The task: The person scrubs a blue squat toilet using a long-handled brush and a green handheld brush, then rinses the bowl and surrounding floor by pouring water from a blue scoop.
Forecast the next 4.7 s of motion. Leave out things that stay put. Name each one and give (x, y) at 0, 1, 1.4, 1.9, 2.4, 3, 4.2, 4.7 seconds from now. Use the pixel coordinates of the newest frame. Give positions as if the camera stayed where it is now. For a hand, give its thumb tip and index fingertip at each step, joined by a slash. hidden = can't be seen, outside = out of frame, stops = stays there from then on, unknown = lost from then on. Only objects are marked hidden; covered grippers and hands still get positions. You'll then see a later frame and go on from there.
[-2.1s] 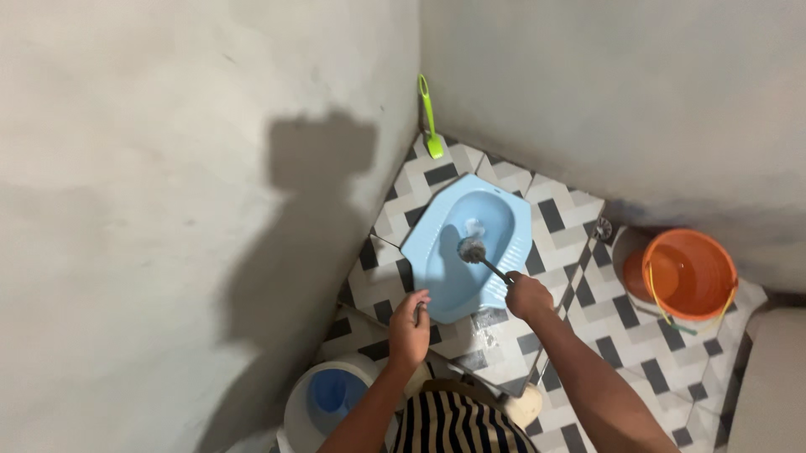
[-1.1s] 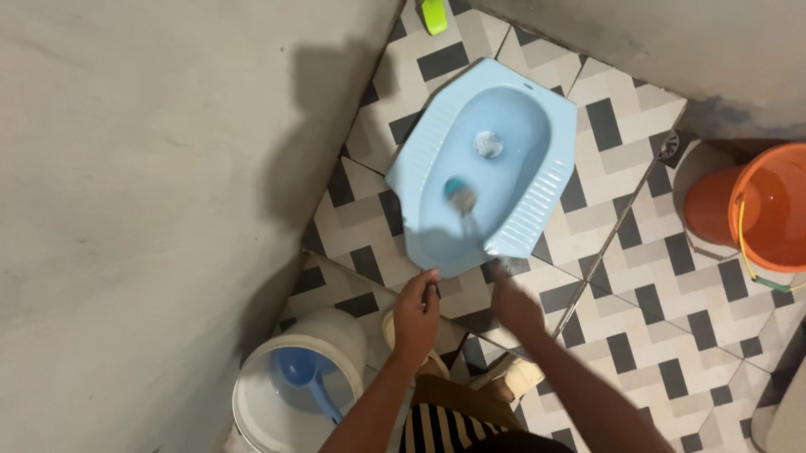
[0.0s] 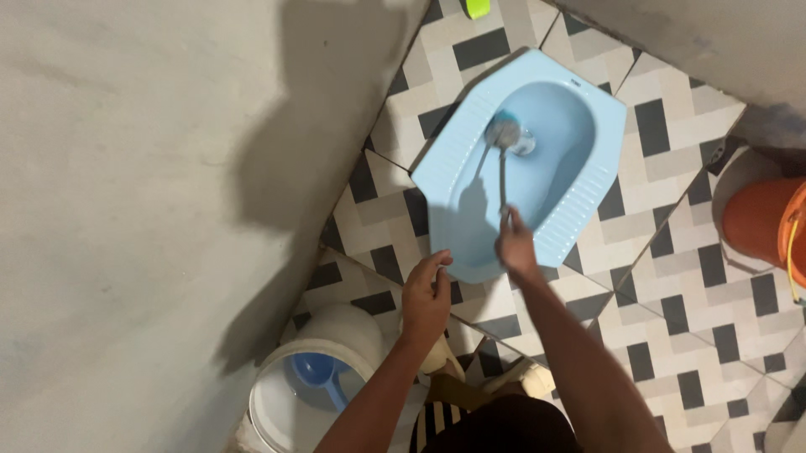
long-handled gray toilet brush with teal bristles: (502, 177) (512, 177) (481, 257) (491, 239) (531, 187) (543, 195) (588, 175) (516, 222)
left hand: (443, 271)/(447, 253) (446, 262)/(451, 244) (448, 262)/(453, 244) (458, 278)/(461, 259) (461, 287)/(466, 268) (467, 292)/(471, 272) (479, 282)/(482, 262) (477, 274)/(480, 255)
right hand: (503, 218)/(502, 208) (509, 220)/(509, 212) (493, 320)/(498, 298) (500, 300)/(501, 275) (538, 227)/(539, 208) (547, 243)/(555, 237) (609, 224)/(606, 198) (538, 281)/(536, 249)

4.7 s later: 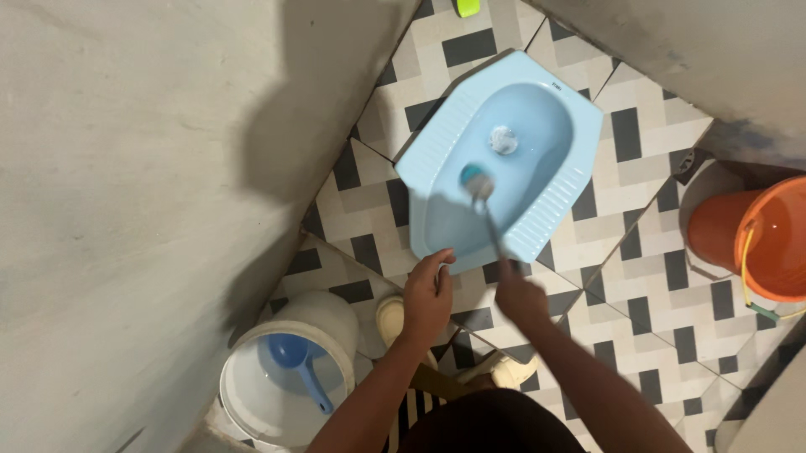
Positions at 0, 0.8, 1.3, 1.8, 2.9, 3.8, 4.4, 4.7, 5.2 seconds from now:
long-handled gray toilet brush with teal bristles: (490, 225) (500, 166) (498, 176) (462, 235) (458, 281) (510, 231) (517, 226) (511, 229) (567, 186)
left hand: (445, 270)/(449, 252) (426, 263)/(432, 244) (425, 266)/(431, 248) (422, 264)/(428, 247) (427, 282)/(435, 264) (435, 297)/(440, 277) (451, 301)/(455, 282) (463, 298)/(468, 277) (473, 286)/(477, 264)
right hand: (506, 283)/(507, 252) (494, 203)/(493, 193) (498, 218)/(491, 208) (462, 296)/(465, 268) (466, 340)/(469, 314) (531, 285)/(531, 254) (540, 269)/(547, 265) (537, 283)/(537, 255) (593, 228)/(597, 229)

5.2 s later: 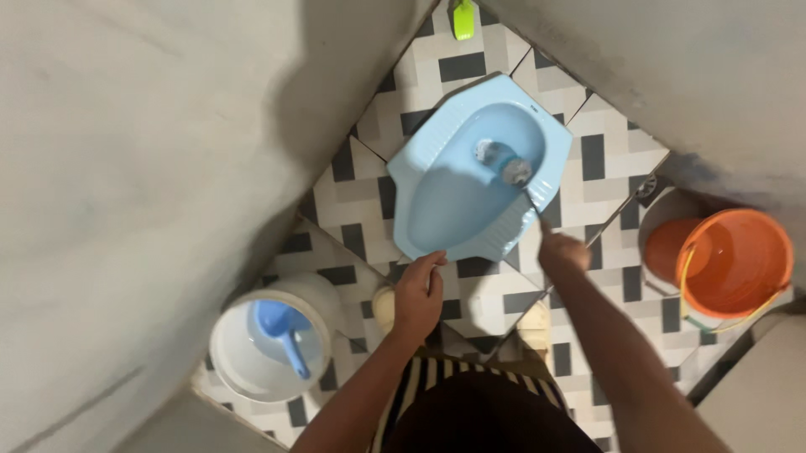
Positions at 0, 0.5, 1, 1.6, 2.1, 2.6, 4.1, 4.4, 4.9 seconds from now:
long-handled gray toilet brush with teal bristles: (530, 200) (525, 180) (475, 224) (477, 225) (560, 84) (548, 94) (558, 137) (495, 202) (539, 163)
left hand: (436, 272)/(441, 253) (479, 266)/(477, 248) (478, 287)/(476, 266) (489, 295)/(486, 277) (538, 252)/(532, 237) (553, 234)/(546, 217) (544, 254)/(534, 237) (531, 259)/(521, 243) (526, 266)/(516, 249)
right hand: (549, 240)/(553, 241) (547, 212)/(549, 206) (520, 253)/(503, 234) (516, 250)/(503, 233) (623, 88)/(616, 84) (590, 80)/(584, 80) (600, 149)/(601, 140) (547, 207)/(534, 195) (577, 182)/(570, 160)

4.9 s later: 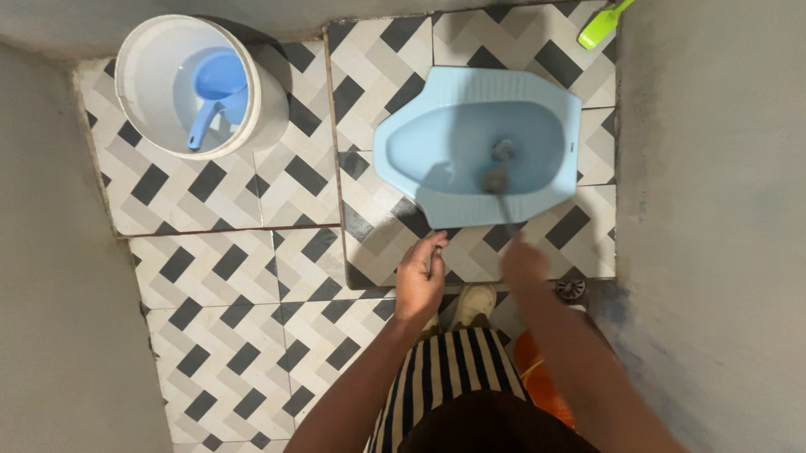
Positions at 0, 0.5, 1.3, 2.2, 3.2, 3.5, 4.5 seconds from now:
long-handled gray toilet brush with teal bristles: (505, 211) (564, 208) (515, 140) (565, 188) (459, 203) (534, 208) (434, 192)
left hand: (437, 251)/(444, 232) (433, 250)/(441, 232) (435, 228)/(440, 212) (451, 225)/(454, 208) (450, 236)/(456, 218) (438, 232)/(444, 216) (420, 219)/(423, 202)
right hand: (514, 249)/(524, 232) (591, 248)/(594, 238) (563, 144)/(572, 150) (597, 210)/(599, 212) (492, 246)/(495, 244) (549, 248)/(556, 226) (466, 242)/(465, 220)

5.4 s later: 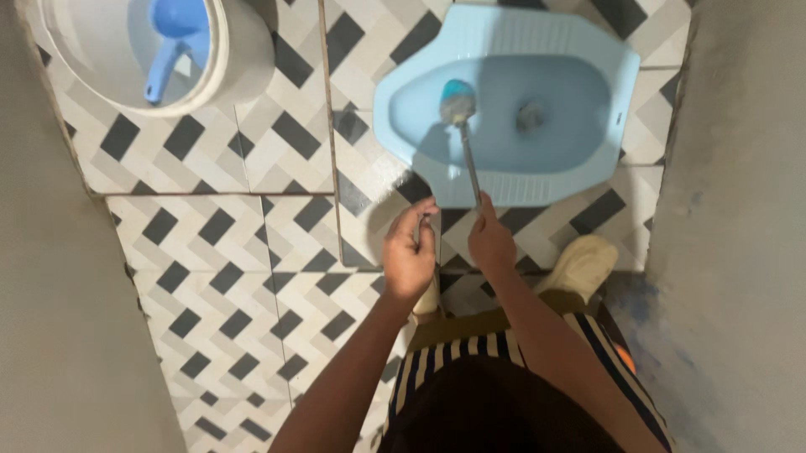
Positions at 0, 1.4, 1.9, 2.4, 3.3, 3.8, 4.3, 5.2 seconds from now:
long-handled gray toilet brush with teal bristles: (469, 154) (557, 157) (552, 162) (556, 150) (548, 163) (543, 165) (555, 154) (568, 145)
left hand: (424, 221)/(431, 201) (496, 204)/(504, 186) (504, 200)/(512, 180) stops
right hand: (477, 221)/(482, 192) (583, 175)/(590, 189) (587, 186)/(583, 183) (594, 175)/(588, 164) (578, 188)/(572, 186) (573, 187)/(569, 188) (587, 178)/(581, 168) (605, 157)/(593, 149)

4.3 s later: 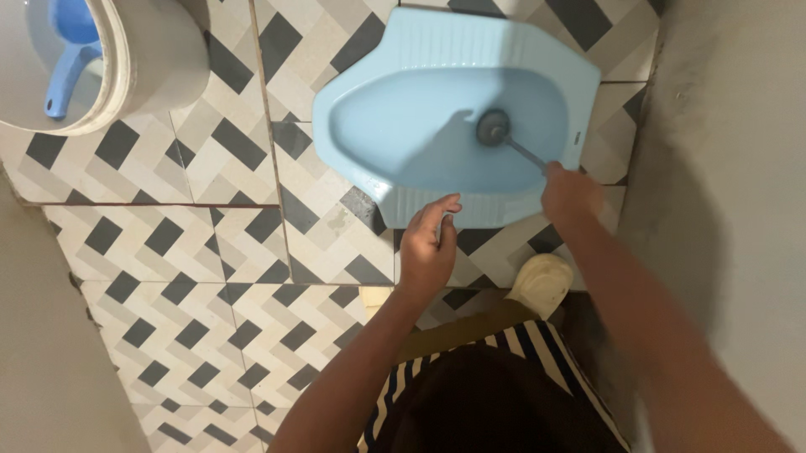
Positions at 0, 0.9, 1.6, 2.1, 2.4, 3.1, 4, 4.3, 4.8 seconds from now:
long-handled gray toilet brush with teal bristles: (523, 151) (535, 144) (464, 217) (549, 208) (405, 201) (405, 197) (519, 211) (459, 205) (581, 176)
left hand: (448, 219)/(456, 197) (446, 223)/(455, 200) (412, 239)/(419, 217) (389, 254)/(396, 230) (381, 254)/(386, 231) (374, 259)/(381, 236) (375, 264)/(382, 241) (379, 262)/(384, 239) (381, 262)/(387, 237)
right hand: (555, 179)/(550, 167) (573, 158)/(561, 147) (482, 270)/(485, 249) (527, 261)/(531, 232) (434, 262)/(436, 233) (423, 255)/(429, 227) (515, 260)/(523, 227) (461, 266)/(473, 232) (649, 225)/(633, 197)

